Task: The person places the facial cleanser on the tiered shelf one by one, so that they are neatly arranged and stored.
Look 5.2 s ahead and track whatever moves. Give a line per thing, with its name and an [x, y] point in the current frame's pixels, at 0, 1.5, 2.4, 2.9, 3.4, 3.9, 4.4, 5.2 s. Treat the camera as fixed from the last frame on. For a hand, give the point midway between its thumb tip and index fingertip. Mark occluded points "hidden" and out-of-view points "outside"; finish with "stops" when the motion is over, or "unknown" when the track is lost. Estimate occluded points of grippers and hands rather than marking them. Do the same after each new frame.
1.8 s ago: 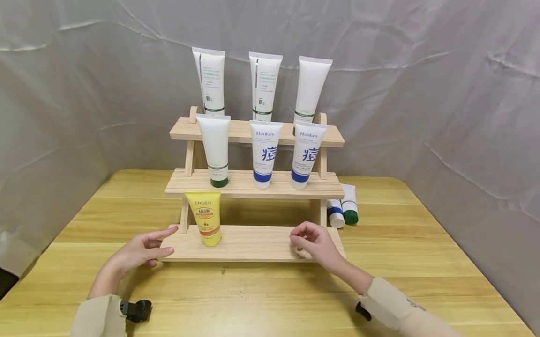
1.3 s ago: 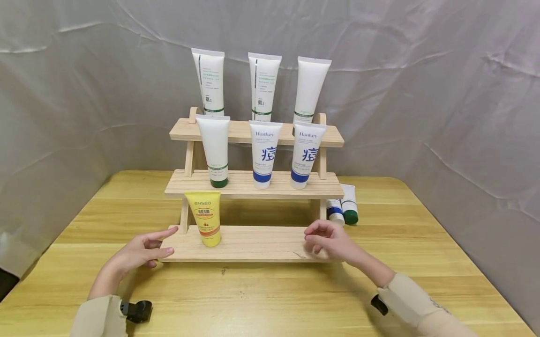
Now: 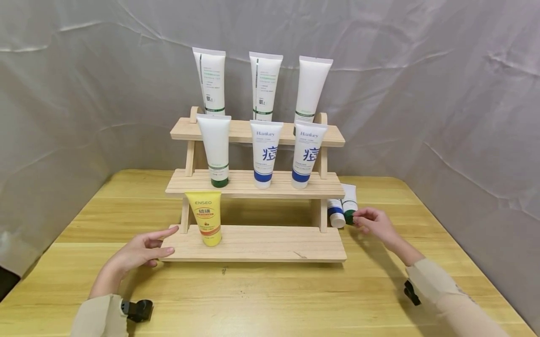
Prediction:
white tube with green cap: [348, 203] [349, 203] [349, 203] [351, 204] [352, 199] [365, 193] [376, 192] [385, 188]
right hand: [356, 217] [352, 203] [351, 204] [352, 203] [358, 202] [362, 197] [363, 197] [372, 197]

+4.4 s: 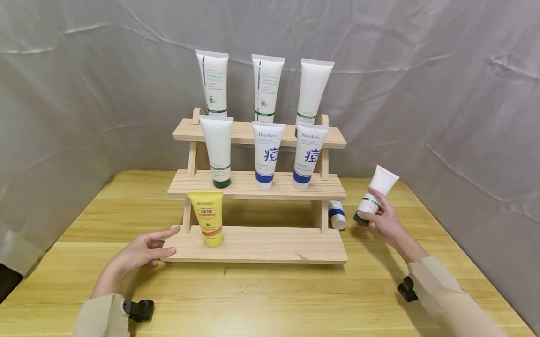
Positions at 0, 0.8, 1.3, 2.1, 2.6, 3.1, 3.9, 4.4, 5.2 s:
white tube with green cap: [377, 194] [386, 189] [381, 187] [348, 191] [322, 196] [296, 200] [274, 204] [267, 207] [266, 213]
right hand: [364, 199] [374, 198] [373, 195] [340, 207] [314, 212] [291, 216] [270, 220] [265, 224] [266, 233]

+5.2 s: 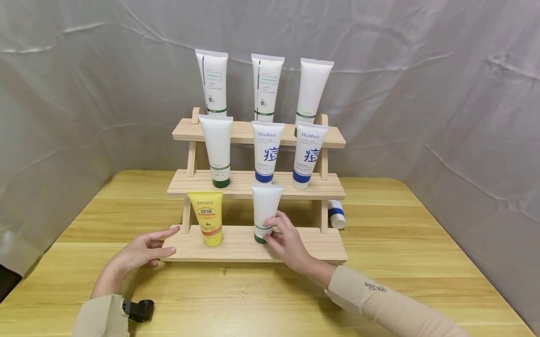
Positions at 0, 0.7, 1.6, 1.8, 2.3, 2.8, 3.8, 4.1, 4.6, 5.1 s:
right hand: [266, 232] [283, 227] [318, 221] [326, 221] [341, 214] [347, 209] [339, 205] [336, 205] [338, 207] [344, 206]

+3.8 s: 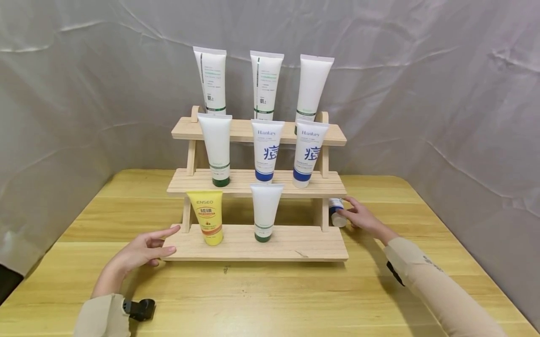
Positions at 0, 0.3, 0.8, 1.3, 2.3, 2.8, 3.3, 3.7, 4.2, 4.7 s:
white Hankey tube with blue band: [336, 203] [335, 202] [335, 203] [337, 204] [378, 183] [382, 178] [380, 179] [370, 184] [347, 194] [325, 203]
right hand: [340, 203] [337, 204] [339, 205] [345, 205] [376, 192] [375, 190] [369, 194] [358, 200] [338, 208] [318, 218]

